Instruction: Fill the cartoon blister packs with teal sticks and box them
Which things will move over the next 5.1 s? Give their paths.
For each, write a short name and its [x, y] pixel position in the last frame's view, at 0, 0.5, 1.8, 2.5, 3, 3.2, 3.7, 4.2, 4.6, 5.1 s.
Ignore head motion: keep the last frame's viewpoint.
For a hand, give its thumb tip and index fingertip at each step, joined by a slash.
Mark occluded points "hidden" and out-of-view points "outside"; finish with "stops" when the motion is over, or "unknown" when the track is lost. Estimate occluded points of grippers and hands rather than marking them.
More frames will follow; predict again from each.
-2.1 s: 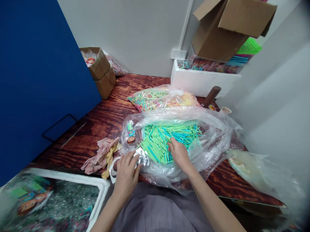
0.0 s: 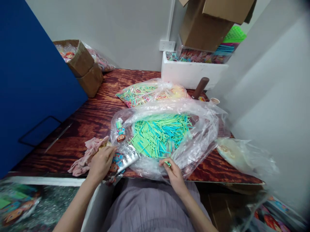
cartoon blister pack: [113, 166] [105, 163] [126, 170] [138, 179] [143, 179] [145, 178] [141, 178] [114, 144] [120, 130] [119, 131]
bunch of green sticks: [168, 164] [167, 164] [167, 151] [169, 145] [157, 150] [150, 159] [144, 166] [113, 133] [119, 121] [118, 123]
left hand: [116, 151]/[118, 150] [102, 149]/[102, 155] [130, 159]/[133, 161] [141, 167]/[145, 169] [146, 165]/[149, 167] [144, 166]/[147, 165] [142, 165]/[144, 163] [116, 134]/[116, 137] [120, 122]/[118, 118] [116, 155]/[119, 154]
right hand: [164, 163]/[161, 166] [164, 163]/[161, 165] [167, 155]/[166, 158] [167, 142]/[167, 142] [153, 148]/[152, 151] [150, 153]/[148, 146] [147, 163]/[145, 163] [154, 155]/[149, 153] [150, 150]/[145, 151] [146, 147]/[147, 149]

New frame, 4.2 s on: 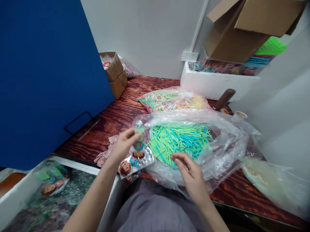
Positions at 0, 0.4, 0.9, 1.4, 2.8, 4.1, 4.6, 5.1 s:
cartoon blister pack: [139, 143] [140, 131] stops
cartoon blister pack: [136, 162] [136, 162] [136, 162] [136, 162] [178, 146] [153, 161] [160, 169] [156, 171]
bunch of green sticks: [139, 133] [140, 123] stops
left hand: [143, 135]/[142, 137] [141, 124]/[140, 120] [136, 154]/[138, 154] [136, 154]/[137, 155] [179, 141]/[181, 143] [157, 147]/[154, 151] [160, 154]/[158, 158] [157, 155]/[154, 161]
right hand: [176, 160]/[171, 158] [168, 155]/[163, 156] [164, 152]/[164, 154] [166, 152]/[162, 152] [179, 155]/[178, 159] [181, 157]/[177, 160] [181, 158]/[176, 160] [178, 159]/[173, 161]

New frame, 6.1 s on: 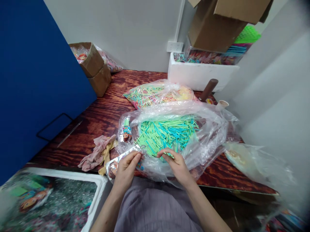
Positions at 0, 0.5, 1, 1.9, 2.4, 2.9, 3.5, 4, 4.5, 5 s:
cartoon blister pack: [139, 164] [143, 169] [148, 174] [147, 171] [149, 166] [149, 169] [148, 166] [143, 164] [127, 129] [125, 129]
bunch of green sticks: [170, 155] [178, 143] [160, 146] [145, 165] [149, 163] [148, 167] [147, 165] [143, 157] [127, 122] [126, 122]
left hand: [140, 155]/[143, 156] [144, 159]/[147, 161] [149, 162]/[152, 163] [150, 172]/[152, 170] [153, 168]/[155, 169] [154, 171]/[155, 172] [154, 170]/[154, 171] [147, 163]/[148, 158] [130, 123]/[127, 119] [129, 156]/[128, 149]
right hand: [162, 155]/[157, 156] [177, 136]/[175, 138] [158, 140]/[156, 144] [153, 163]/[147, 158] [172, 144]/[172, 145] [167, 155]/[164, 153] [152, 162]/[147, 162] [154, 157]/[149, 146] [143, 139]/[139, 141] [148, 141]/[149, 142]

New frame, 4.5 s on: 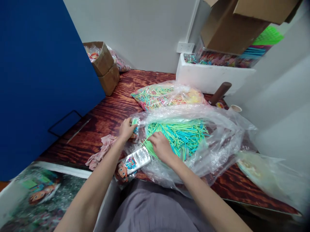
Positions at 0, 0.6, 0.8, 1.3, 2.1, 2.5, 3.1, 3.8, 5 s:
bunch of green sticks: hidden hidden hidden hidden [168, 153] [170, 151] [168, 169] [176, 162] [178, 163]
pink cloth: [102, 151] [102, 151] [102, 151] [102, 151] [102, 151] [102, 151] [102, 151] [106, 143] [104, 147]
yellow cloth: [114, 155] [114, 155] [114, 155] [114, 155] [114, 155] [114, 155] [114, 155] [114, 155] [117, 146]
left hand: [138, 124]/[135, 119] [137, 158]/[135, 150] [137, 158]/[136, 151] [138, 158]/[137, 151] [138, 158]/[137, 152] [138, 158]/[136, 151] [165, 153]/[166, 145] [111, 150]/[111, 146] [101, 154]/[102, 152]
right hand: [151, 142]/[147, 143] [156, 143]/[157, 145] [154, 154]/[155, 152] [156, 150]/[154, 150] [163, 143]/[166, 146] [167, 145]/[170, 146] [162, 165]/[162, 167] [174, 158]/[171, 159] [175, 157]/[173, 157]

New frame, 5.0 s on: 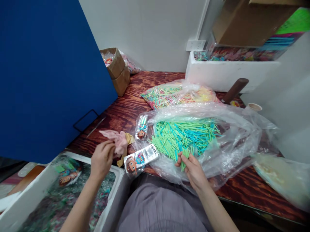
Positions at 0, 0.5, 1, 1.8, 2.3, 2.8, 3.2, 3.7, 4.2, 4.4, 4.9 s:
cartoon blister pack: [141, 159] [141, 159] [141, 159] [141, 159] [146, 157] [153, 161] [159, 164] [167, 171] [162, 173] [163, 173] [165, 170]
bunch of green sticks: [185, 160] [185, 159] [186, 162] [188, 164] [190, 160] [188, 160] [188, 160] [194, 139] [181, 149] [178, 150] [169, 159]
left hand: [113, 147]/[114, 146] [120, 145]/[120, 149] [118, 144]/[118, 147] [150, 152]/[147, 146] [144, 144]/[143, 143] unknown
right hand: [181, 154]/[179, 154] [181, 153]/[179, 154] [183, 163]/[180, 162] [185, 164]/[180, 165] [185, 159]/[181, 159] [183, 159]/[179, 159] [183, 159]/[179, 159] [193, 137]/[192, 136] [181, 143]/[179, 144] [175, 147]/[173, 147] [175, 150]/[169, 146]

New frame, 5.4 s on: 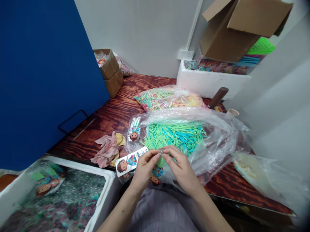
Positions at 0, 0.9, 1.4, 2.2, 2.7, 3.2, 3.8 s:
cartoon blister pack: [157, 169] [135, 128] stops
bunch of green sticks: [160, 162] [137, 120] [136, 124] stops
bunch of green sticks: hidden hidden hidden hidden [170, 143] [177, 147] hidden
left hand: [160, 156]/[162, 154] [136, 115]/[136, 115] [135, 135]/[137, 131] [137, 160]/[140, 158] [139, 159]/[141, 157] [149, 151]/[151, 148] [190, 184]/[195, 164]
right hand: [164, 153]/[159, 155] [164, 151]/[161, 153] [151, 145]/[150, 145] [154, 141]/[152, 141] [169, 136]/[169, 138] [173, 144]/[173, 145] [178, 169]/[173, 161]

